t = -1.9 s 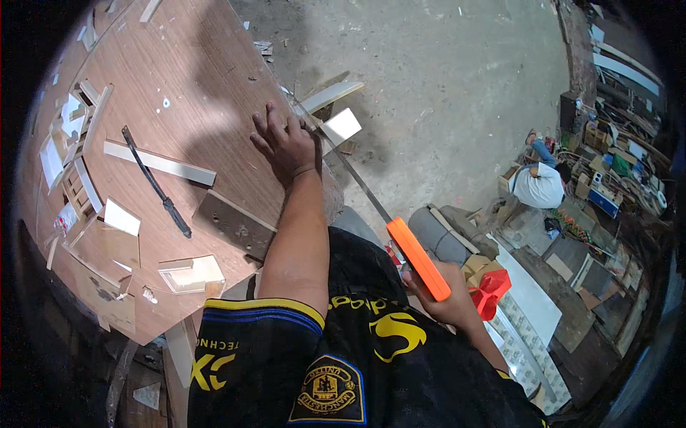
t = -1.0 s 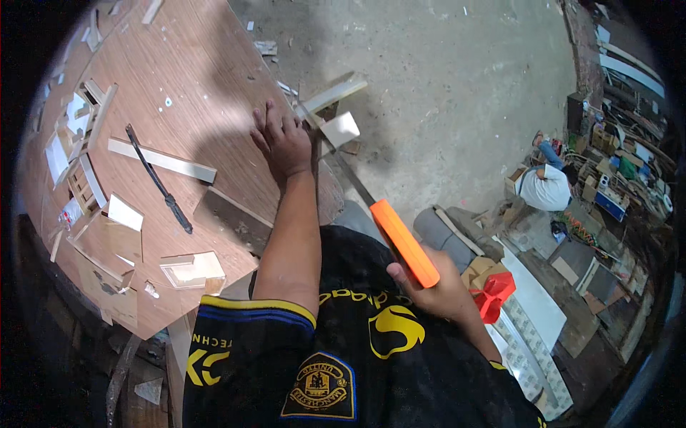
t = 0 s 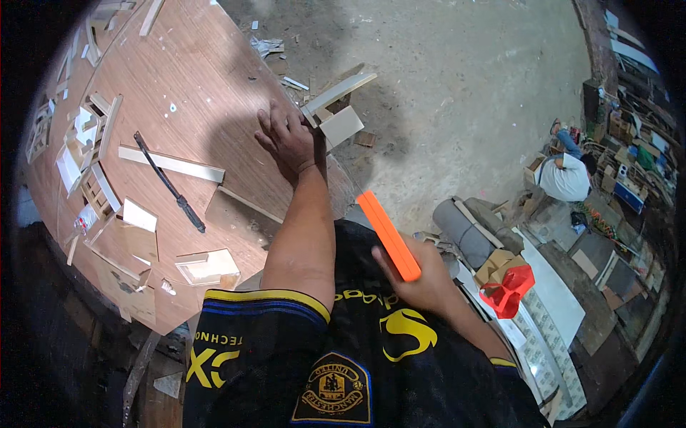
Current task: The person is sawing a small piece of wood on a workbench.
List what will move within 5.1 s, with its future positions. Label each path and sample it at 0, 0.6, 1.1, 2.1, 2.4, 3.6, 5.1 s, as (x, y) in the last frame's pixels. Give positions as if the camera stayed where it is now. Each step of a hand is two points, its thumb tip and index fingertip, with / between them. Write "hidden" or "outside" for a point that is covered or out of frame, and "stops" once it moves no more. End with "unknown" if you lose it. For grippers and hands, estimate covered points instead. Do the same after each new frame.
hand saw with orange handle: (368, 201) (372, 201) (363, 178) (367, 182) (363, 181) (384, 208) (371, 198)
right hand: (373, 258)/(381, 247) (380, 247)/(388, 242) (377, 239)/(383, 232) (379, 238)/(382, 230) (376, 239)/(379, 227) (393, 267)/(402, 259) (384, 253)/(392, 249)

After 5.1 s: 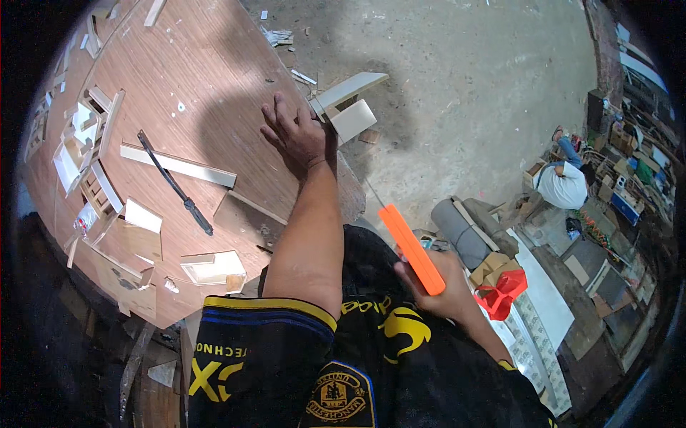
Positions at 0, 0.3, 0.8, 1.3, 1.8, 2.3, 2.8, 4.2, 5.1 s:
hand saw with orange handle: (389, 214) (404, 219) (370, 172) (386, 193) (367, 157) (357, 147) (386, 184) (368, 174) (398, 216)
left hand: (304, 109)/(302, 107) (302, 110)/(299, 106) (305, 112)/(303, 106) (307, 111)/(303, 106) (308, 106)/(301, 102) (327, 106)/(307, 104) (320, 106)/(300, 104) (306, 109)/(301, 104) (304, 109)/(298, 102)
right hand: (399, 268)/(406, 264) (402, 269)/(406, 261) (385, 231)/(386, 221) (390, 236)/(396, 233) (375, 207)/(380, 192) (368, 194)/(373, 177) (392, 233)/(395, 214) (386, 236)/(389, 212) (400, 260)/(400, 234)

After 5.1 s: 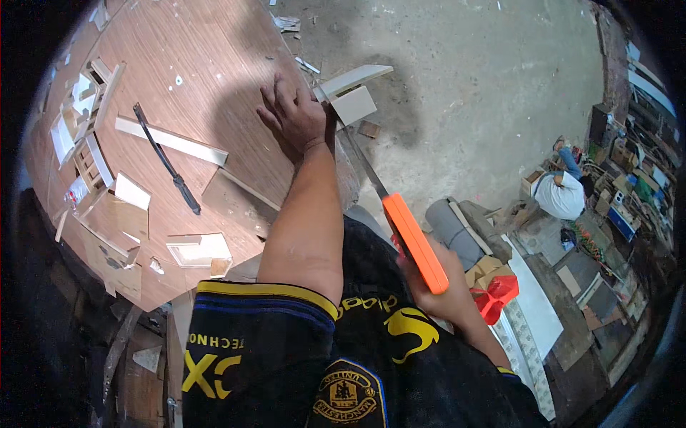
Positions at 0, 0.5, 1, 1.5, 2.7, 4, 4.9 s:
hand saw with orange handle: (393, 203) (371, 169) (385, 214) (363, 165) (388, 209) (379, 184) (364, 149)
right hand: (393, 250)/(395, 222) (379, 240)/(383, 216) (387, 272)/(393, 251) (377, 230)/(376, 208) (396, 257)/(394, 238) (385, 240)/(387, 223) (371, 207)/(374, 193)

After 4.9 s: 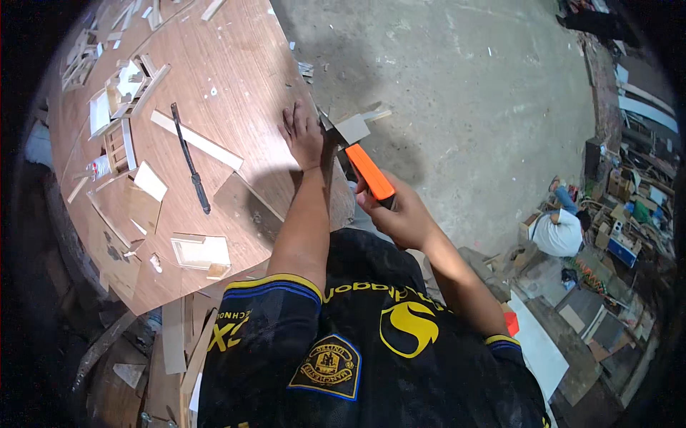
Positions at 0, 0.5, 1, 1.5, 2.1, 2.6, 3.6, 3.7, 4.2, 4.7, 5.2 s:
hand saw with orange handle: (355, 153) (357, 154) (352, 144) (365, 176) (363, 183) (375, 187) (356, 158) (354, 159) (363, 184) (351, 149) (359, 154)
left hand: (315, 123)/(309, 116) (316, 116)/(310, 112) (320, 116)/(316, 113) (319, 123)/(317, 116) (324, 120)/(321, 115) (326, 123)/(324, 115) (327, 127)/(324, 121) (324, 128)/(322, 120) (319, 122)/(316, 114) (322, 117)/(320, 113) (323, 116)/(320, 110)
right hand: (359, 201)/(363, 193) (363, 196)/(366, 188) (357, 182)/(360, 172) (377, 231)/(382, 214) (376, 245)/(379, 231) (379, 229)/(386, 240) (356, 193)/(366, 203) (354, 196)/(366, 205) (365, 220)/(372, 225) (351, 190)/(360, 194) (356, 193)/(362, 184)

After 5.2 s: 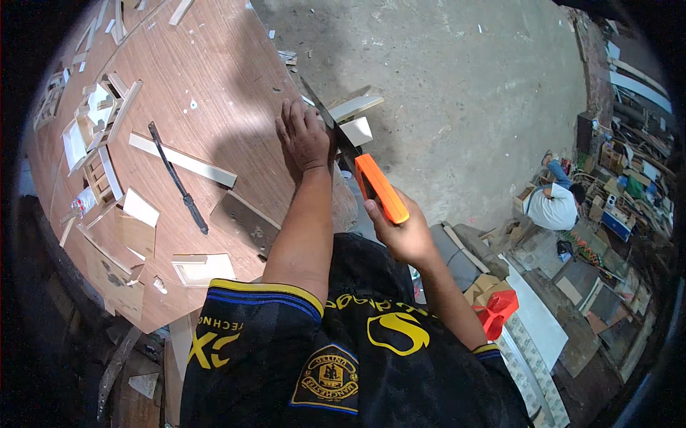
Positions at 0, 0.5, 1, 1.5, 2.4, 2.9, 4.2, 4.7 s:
hand saw with orange handle: (363, 164) (359, 175) (359, 164) (348, 155) (374, 170) (365, 159) (355, 162) (369, 161)
small white-faced wood piece: (353, 133) (353, 134) (351, 131) (335, 114) (342, 114) (344, 114) (331, 117) (329, 122)
left hand: (317, 115)/(313, 109) (317, 119)/(317, 113) (313, 115)/(307, 109) (300, 99)/(289, 89) (303, 99)/(301, 94) (303, 100)/(295, 90) (318, 139)/(309, 112) (322, 140)/(312, 112)
right hand: (364, 207)/(368, 195) (368, 224)/(372, 212) (365, 210)/(371, 199) (361, 209)/(367, 190) (381, 231)/(386, 204) (375, 217)/(379, 197) (365, 218)/(371, 197) (380, 212)/(385, 197)

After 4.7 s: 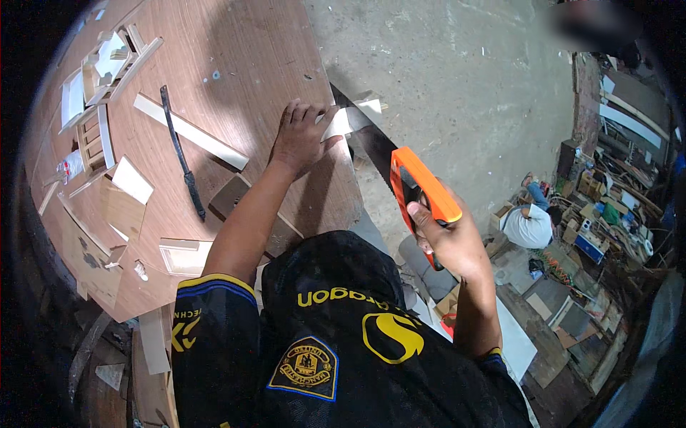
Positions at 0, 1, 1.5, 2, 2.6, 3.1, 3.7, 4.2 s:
hand saw with orange handle: (401, 163) (392, 147) (397, 175) (390, 165) (402, 181) (379, 155) (401, 159) (390, 156)
small white-faced wood piece: (349, 120) (354, 110) (352, 112) (355, 108) (348, 110) (360, 108) stops
left hand: (339, 137)/(334, 106) (331, 88)/(331, 82) (325, 89)/(328, 80) (328, 87)/(332, 76) (325, 88)/(327, 77) (333, 87)/(335, 79) (328, 94)/(328, 77) (329, 90)/(331, 76)
right hand: (408, 212)/(411, 198) (402, 210)/(407, 196) (404, 238)/(415, 223) (401, 226)/(406, 216) (417, 238)/(421, 222) (401, 212)/(406, 198) (413, 214)/(417, 206) (402, 217)/(407, 204)

